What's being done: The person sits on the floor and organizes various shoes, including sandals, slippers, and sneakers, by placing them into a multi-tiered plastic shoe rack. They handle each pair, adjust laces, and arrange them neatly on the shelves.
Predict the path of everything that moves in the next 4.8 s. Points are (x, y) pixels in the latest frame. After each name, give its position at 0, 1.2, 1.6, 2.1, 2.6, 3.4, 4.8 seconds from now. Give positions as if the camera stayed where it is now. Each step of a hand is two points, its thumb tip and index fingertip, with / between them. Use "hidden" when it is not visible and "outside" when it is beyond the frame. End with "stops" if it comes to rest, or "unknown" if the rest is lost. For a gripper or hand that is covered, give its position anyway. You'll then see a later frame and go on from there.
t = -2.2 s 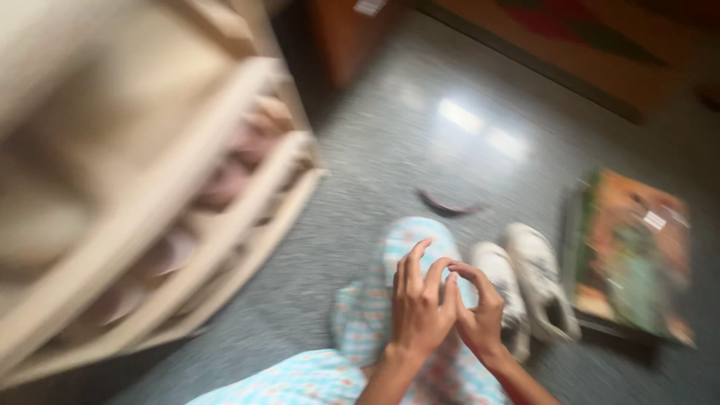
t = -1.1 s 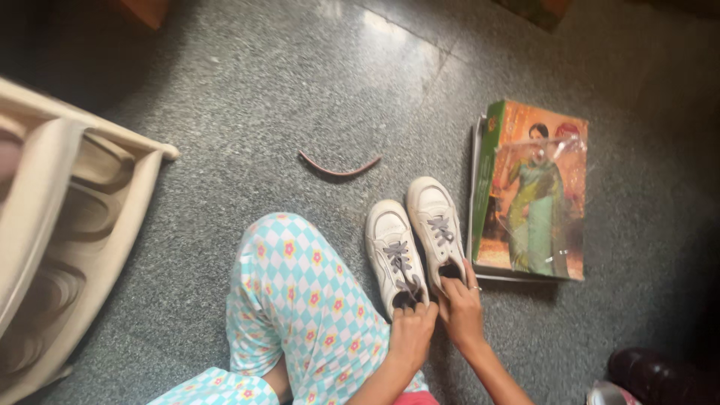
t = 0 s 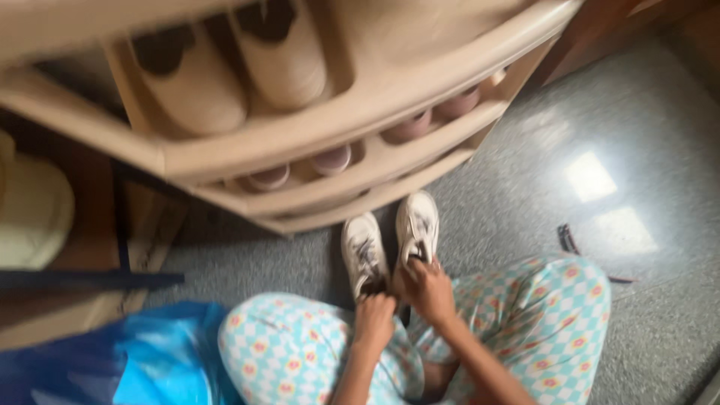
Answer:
left hand: (389, 312)/(391, 309) (321, 266)/(343, 264) (331, 267)/(337, 248) (350, 260)/(355, 262) (363, 260)/(355, 249) (364, 258)/(364, 255) (407, 242)/(409, 229)
right hand: (404, 275)/(410, 269) (375, 272)/(386, 268) (397, 237)/(398, 253) (395, 240)/(384, 246) (373, 264)/(371, 258) (383, 258)/(374, 259) (419, 252)/(430, 224)

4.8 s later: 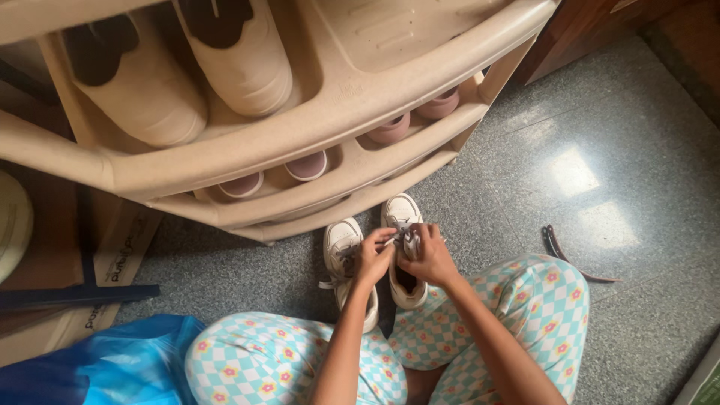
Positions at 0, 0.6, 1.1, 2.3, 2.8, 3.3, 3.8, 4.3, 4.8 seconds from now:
left hand: (392, 245)/(393, 232) (399, 248)/(394, 245) (399, 238)/(397, 245) (399, 224)/(392, 232) (412, 236)/(410, 256) (402, 239)/(399, 250) (365, 227)/(362, 233) (372, 216)/(380, 221) (396, 232)/(394, 217)
right hand: (404, 256)/(414, 226) (422, 245)/(423, 240) (408, 253)/(415, 251) (432, 231)/(427, 244) (495, 194)/(474, 208) (424, 250)/(421, 228) (408, 254)/(413, 249) (425, 204)/(412, 216) (407, 228)/(409, 222)

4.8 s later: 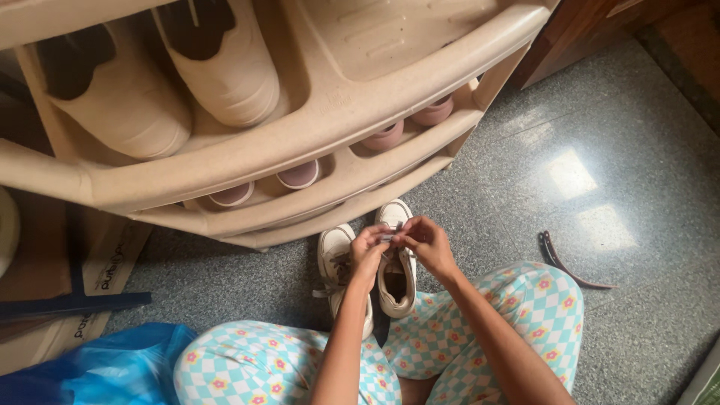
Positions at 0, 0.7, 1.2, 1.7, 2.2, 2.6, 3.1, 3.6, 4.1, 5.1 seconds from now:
white sneaker with grey laces: (339, 272) (339, 272) (339, 272) (339, 272) (344, 278) (346, 287) (347, 311) (427, 270) (439, 84) (410, 67)
white sneaker with grey laces: (396, 259) (396, 258) (393, 256) (393, 255) (392, 253) (391, 271) (465, 297) (624, 271) (569, 91) (536, 20)
left hand: (390, 241)/(389, 226) (395, 241)/(390, 221) (390, 235)/(396, 212) (367, 254)/(352, 243) (370, 344)/(362, 319) (371, 343)/(371, 321) (386, 362)/(386, 374) (429, 355)/(450, 333) (420, 132)/(433, 114) (441, 208)/(438, 185)
right hand: (401, 238)/(403, 232) (410, 239)/(405, 217) (405, 230)/(400, 227) (430, 242)/(424, 239) (380, 318)/(387, 282) (389, 318)/(386, 283) (462, 364)/(474, 336) (542, 324)/(543, 304) (503, 126)/(494, 84) (486, 162)/(503, 139)

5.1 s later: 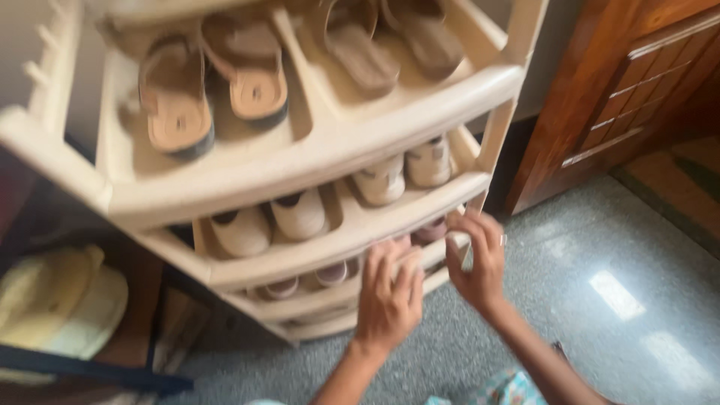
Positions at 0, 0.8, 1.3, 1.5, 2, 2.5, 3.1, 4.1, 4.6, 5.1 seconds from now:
beige plastic shoe rack: (315, 180) (334, 168) (340, 166) (349, 174) (384, 195) (372, 207) (421, 203) (413, 195) (349, 229) (337, 230)
left hand: (419, 273)/(413, 255) (199, 226)/(187, 223) (198, 229)/(190, 230) (194, 226)/(188, 228) (223, 170)/(196, 165) (345, 288)/(326, 270) (533, 318)/(496, 280) (320, 313)/(292, 319) (210, 279)/(202, 273) (458, 385)/outside
right hand: (450, 241)/(456, 225) (538, 98)/(496, 128) (543, 103)/(506, 126) (567, 127)/(525, 137) (562, 276)/(521, 256) (663, 151)/(642, 145) (636, 41)/(542, 62) (631, 161)/(556, 187) (449, 386)/(439, 350) (517, 127)/(503, 138)

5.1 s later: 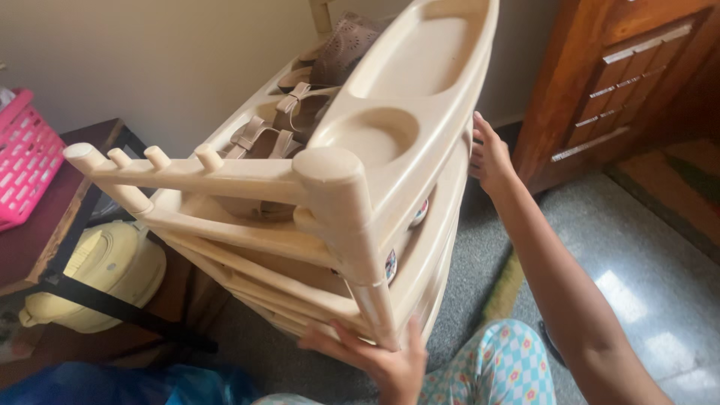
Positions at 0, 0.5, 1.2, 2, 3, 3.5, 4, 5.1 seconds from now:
beige plastic shoe rack: (321, 197) (332, 177) (316, 166) (306, 170) (273, 158) stops
beige strappy sandal: hidden (405, 113) (405, 113) (392, 113) (363, 186) (387, 364) (393, 368) hidden
beige strappy sandal: hidden (345, 134) (345, 134) (345, 134) (345, 134) (334, 142) (343, 337) (303, 344)
navy slip-on shoe: hidden (343, 205) (343, 205) (343, 205) (343, 205) (343, 205) (343, 205) (364, 260)
left hand: (410, 313)/(331, 323) (282, 275)/(231, 254) (230, 241)/(198, 216) (234, 230)/(202, 222) (272, 234)/(211, 226) (362, 169)/(351, 177) (353, 306)/(344, 317) (365, 278)/(362, 260)
right hand: (478, 121)/(472, 132) (437, 129)/(429, 141) (409, 160)/(410, 169) (366, 101)/(364, 98) (347, 166)/(361, 149) (389, 371)/(396, 363) (397, 339)/(409, 329) (313, 228)/(319, 198)

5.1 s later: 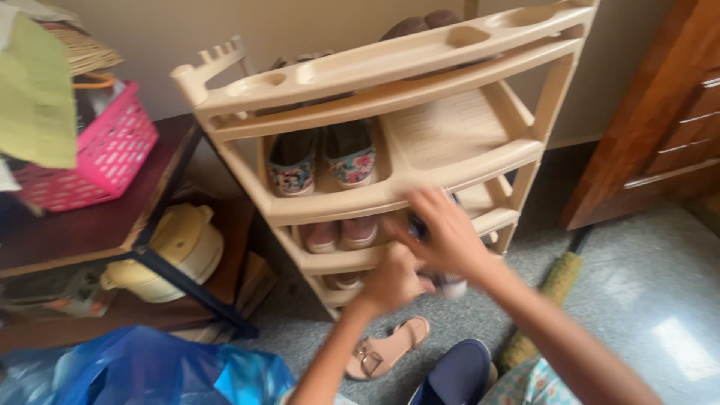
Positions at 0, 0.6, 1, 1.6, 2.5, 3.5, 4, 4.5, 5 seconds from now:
navy slip-on shoe: (441, 270) (431, 304) stops
floral slip-on shoe: (350, 153) (360, 152) (395, 221) (477, 297) (477, 297) (477, 297) (477, 297) (477, 297) hidden
floral slip-on shoe: (292, 163) (295, 154) (312, 156) (374, 319) (393, 341) stops
pink sneaker: (358, 231) (358, 231) (358, 231) (358, 231) (358, 231) (427, 326) (442, 352) stops
tan thong sandal: (378, 273) (378, 273) (378, 273) (378, 273) (378, 273) (392, 268) (410, 278) (453, 300) (453, 300)
left hand: (430, 288)/(428, 270) (308, 180)/(294, 157) (325, 159)/(313, 154) (361, 369)/(346, 361) (355, 271)/(343, 259) (400, 279)/(383, 265) (393, 264)/(386, 264) (408, 306)/(387, 291) (353, 267)/(344, 267)
right hand: (394, 232)/(403, 203) (372, 150)/(368, 136) (437, 297)/(410, 274) (422, 269)/(438, 250) (395, 266)/(403, 243) (457, 377)/(447, 362) (470, 271)/(474, 259) (461, 244)/(474, 233) (425, 333)/(430, 316)

